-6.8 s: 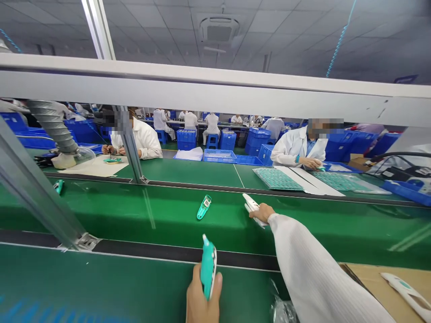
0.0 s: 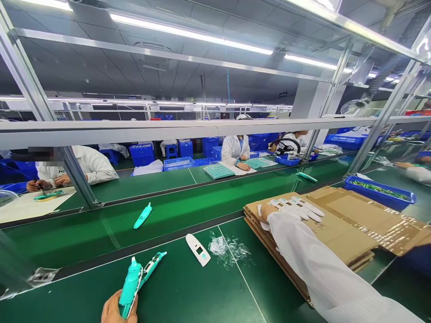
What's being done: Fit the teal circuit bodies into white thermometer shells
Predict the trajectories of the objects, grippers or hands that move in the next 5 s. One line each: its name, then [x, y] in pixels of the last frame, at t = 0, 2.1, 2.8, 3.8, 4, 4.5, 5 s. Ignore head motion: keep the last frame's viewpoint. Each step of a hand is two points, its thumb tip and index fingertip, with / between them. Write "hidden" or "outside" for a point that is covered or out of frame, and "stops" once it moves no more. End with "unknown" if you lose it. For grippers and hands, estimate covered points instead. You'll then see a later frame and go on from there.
teal circuit body: hidden [128, 285] [114, 284] [168, 267] [190, 246] [191, 244] [191, 250]
white thermometer shell: hidden [136, 286] [120, 283] [166, 272] [189, 250] stops
teal circuit body: [143, 215] [143, 215] [166, 207] [187, 315] stops

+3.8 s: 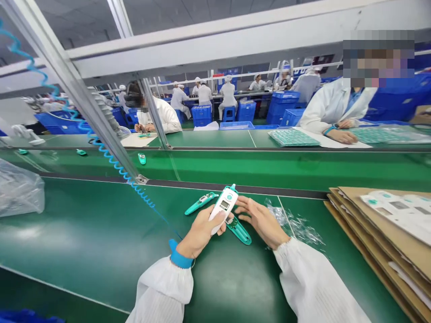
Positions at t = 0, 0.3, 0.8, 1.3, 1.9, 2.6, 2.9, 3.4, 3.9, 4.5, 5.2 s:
teal circuit body: [226, 205] [249, 197] [249, 197] [247, 202] [248, 202] [248, 202] [248, 202] [245, 202] [241, 199] [246, 164] [263, 165]
white thermometer shell: [223, 208] [247, 200] [248, 202] [248, 201] [248, 202] [248, 206] [248, 206] [244, 205] [240, 200] [246, 163] [263, 164]
teal circuit body: [238, 231] [238, 231] [238, 231] [238, 231] [238, 231] [238, 231] [238, 231] [238, 231] [238, 231] [238, 231] [229, 210]
left hand: [227, 209]/[231, 213] [250, 207]/[242, 198] [242, 208]/[238, 197] [241, 210]/[240, 194] [240, 210]/[241, 198] [244, 212]/[245, 203] [244, 214]/[245, 204] [248, 214]/[245, 204] [236, 205]/[239, 197] [221, 196]/[225, 196] [198, 190]/[198, 191]
right hand: [248, 198]/[236, 197] [259, 188]/[250, 189] [264, 192]/[255, 191] [259, 195]/[257, 193] [262, 192]/[256, 193] [260, 194]/[252, 192] [260, 195]/[252, 195] [253, 200]/[248, 193] [239, 209]/[233, 209] [247, 172]/[246, 168] [230, 213]/[232, 205]

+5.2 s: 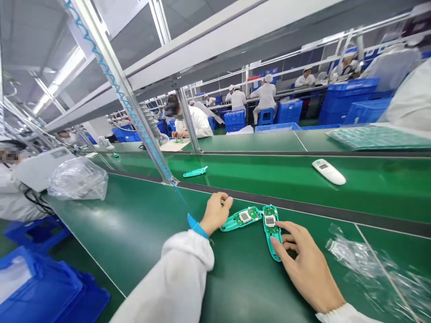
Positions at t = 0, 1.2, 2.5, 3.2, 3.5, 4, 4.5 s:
teal circuit body: [272, 231] [263, 216] stops
teal circuit body: [195, 171] [311, 229] [285, 223] [317, 225] [334, 230] [340, 230] [322, 222]
white thermometer shell: hidden hidden [416, 231] [298, 225] [309, 226] [317, 227] [321, 235]
left hand: [229, 199]/[228, 199] [310, 237]/[307, 223] [302, 229]/[298, 219] [297, 238]/[297, 222] [312, 244]/[311, 219] [309, 242]/[312, 220] [295, 231]/[293, 210]
right hand: [273, 235]/[274, 224] [305, 221]/[305, 220] [413, 219]/[407, 228] [295, 235]/[307, 220] [299, 234]/[315, 216] [305, 234]/[322, 219] [309, 230]/[317, 218]

